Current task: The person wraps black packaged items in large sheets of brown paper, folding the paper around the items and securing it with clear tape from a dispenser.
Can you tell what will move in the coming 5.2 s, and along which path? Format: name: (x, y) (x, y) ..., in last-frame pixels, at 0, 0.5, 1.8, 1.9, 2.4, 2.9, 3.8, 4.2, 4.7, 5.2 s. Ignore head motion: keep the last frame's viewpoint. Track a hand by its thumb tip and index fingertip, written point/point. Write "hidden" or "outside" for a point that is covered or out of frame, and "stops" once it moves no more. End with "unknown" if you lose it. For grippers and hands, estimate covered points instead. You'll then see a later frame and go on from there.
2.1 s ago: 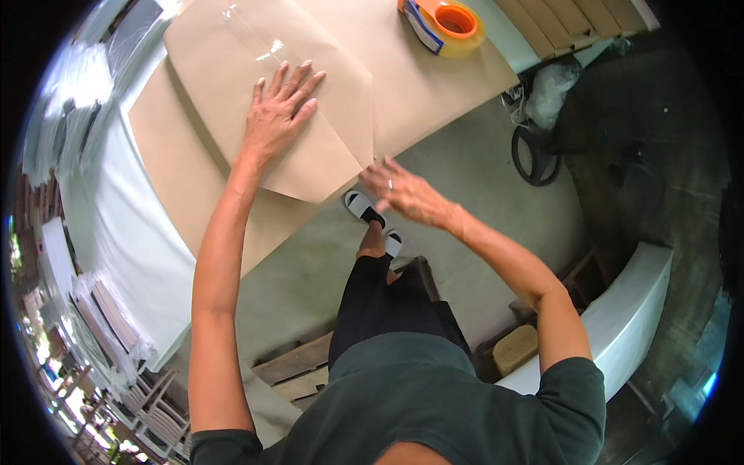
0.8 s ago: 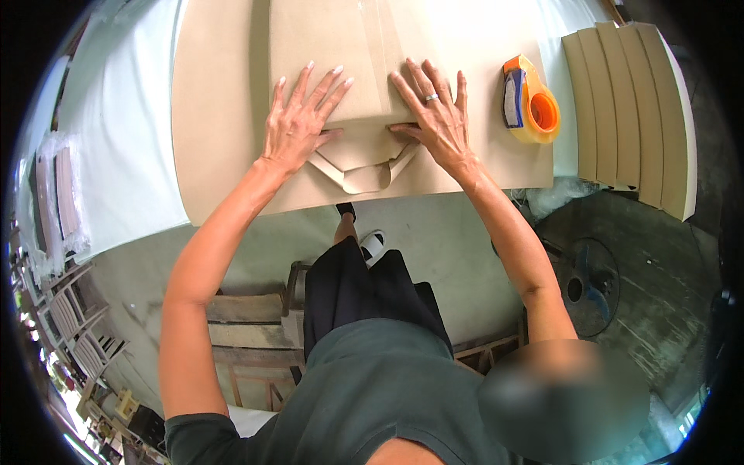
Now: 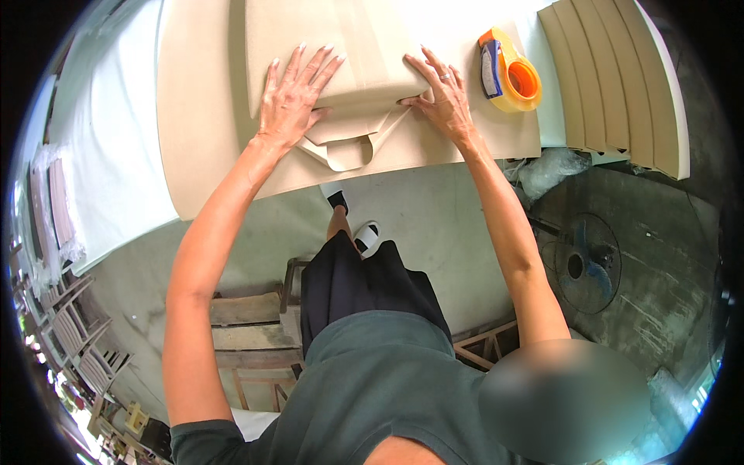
brown paper-wrapped package: (329, 23) (324, 29) (325, 35) (328, 32) (322, 30) (313, 16) (311, 6) (320, 9) (316, 9) outside
orange tape dispenser with clear tape: (510, 74) (510, 74) (510, 74) (510, 74) (510, 74) (510, 74) (510, 74) (510, 65) (426, 6) (313, 62)
left hand: (322, 111)/(342, 56) (319, 107)/(340, 55) (293, 117)/(305, 65) (292, 115)/(305, 63) (285, 138)/(305, 78) (318, 120)/(316, 73) (290, 83)/(240, 95) (314, 82)/(276, 123) (299, 89)/(277, 122) (294, 97)/(271, 117)
right hand: (403, 99)/(405, 56) (368, 221)/(363, 188) (386, 144)/(356, 118) (386, 139)/(352, 121) (369, 105)/(361, 105) (360, 92)/(360, 90) (364, 98)/(336, 68) (450, 67)/(468, 39) (442, 40)/outside (275, 89)/(266, 87)

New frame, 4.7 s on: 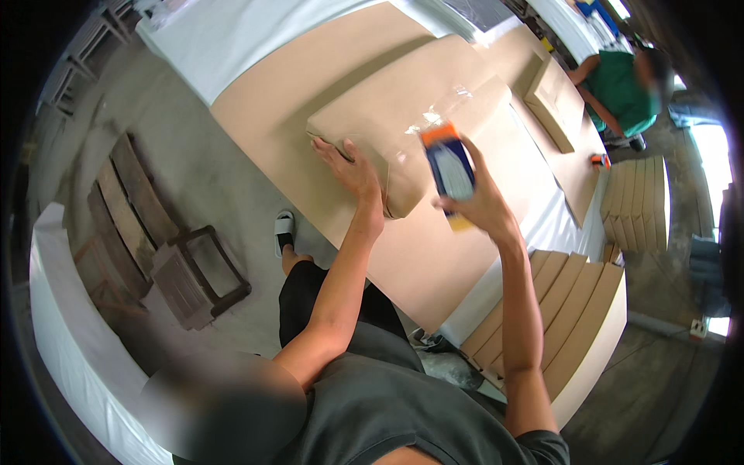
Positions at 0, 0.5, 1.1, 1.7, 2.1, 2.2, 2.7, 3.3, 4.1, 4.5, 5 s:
brown paper-wrapped package: (409, 114) (425, 119) (425, 111) (411, 123) (425, 111) (424, 113) (424, 110) (423, 116) (481, 55) (487, 37) (489, 37)
orange tape dispenser with clear tape: (451, 172) (362, 133) (385, 150) (460, 217) (475, 218) (485, 235) (495, 246) stops
left hand: (345, 140)/(314, 141) (338, 140)/(316, 135) (328, 146)/(316, 135) (352, 133)/(314, 135) (361, 133)/(349, 110) (363, 132)/(355, 108) (383, 154)/(397, 132) (385, 81)/(392, 66) outside outside outside
right hand: (437, 199)/(460, 141) (335, 123)/(335, 118) (357, 144)/(349, 124) (439, 214)/(428, 201) (441, 241)/(444, 226) (458, 250)/(460, 232) (443, 229)/(466, 206) (484, 149)/(477, 149) (531, 148)/(531, 149) (524, 169)/(557, 160) (533, 125)/(544, 105)

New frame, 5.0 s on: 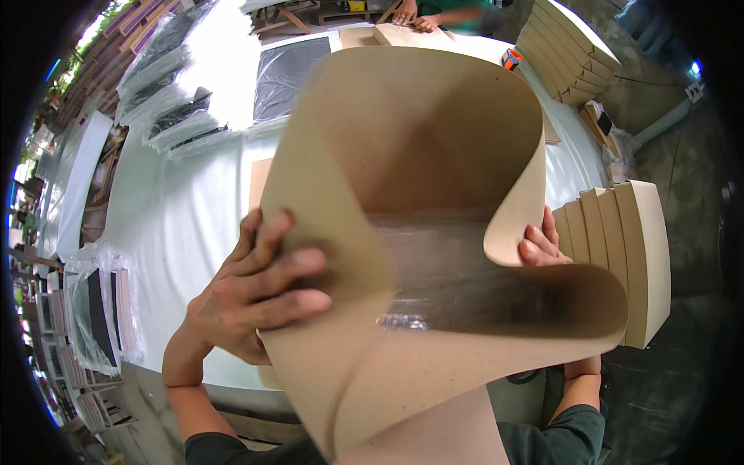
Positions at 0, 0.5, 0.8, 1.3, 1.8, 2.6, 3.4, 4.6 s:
brown paper-wrapped package: (424, 273) (383, 263) (436, 267) (422, 260) (406, 274) (390, 291) (400, 285) (410, 296)
left hand: (307, 326)/(329, 296) (294, 283)/(275, 259) (299, 311)/(295, 276) (307, 283)/(292, 242) (312, 349)/(316, 266) (310, 343)/(276, 246) (300, 349)/(328, 299) (308, 356)/(330, 320)
right hand: (515, 287)/(512, 260) (515, 419)/(540, 313) (585, 450)/(592, 395) (526, 300)/(519, 234) (517, 354)/(498, 262) (540, 338)/(529, 280) (551, 332)/(516, 291) outside

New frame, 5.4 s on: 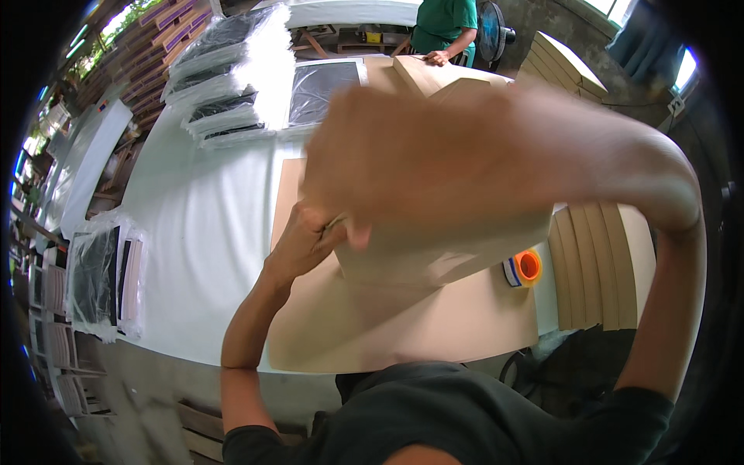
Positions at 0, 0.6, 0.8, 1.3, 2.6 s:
brown paper-wrapped package: (418, 238) (447, 208) (442, 206) (414, 195) (410, 263)
left hand: (363, 225)/(371, 196) (360, 220)/(380, 194) (360, 226)/(374, 201) (337, 225)/(327, 144) (447, 317)/(452, 307)
right hand: (412, 187)/(427, 168) (593, 162)/(594, 147) (532, 250)/(533, 228) (548, 234)/(550, 212) (384, 246)/(367, 241)

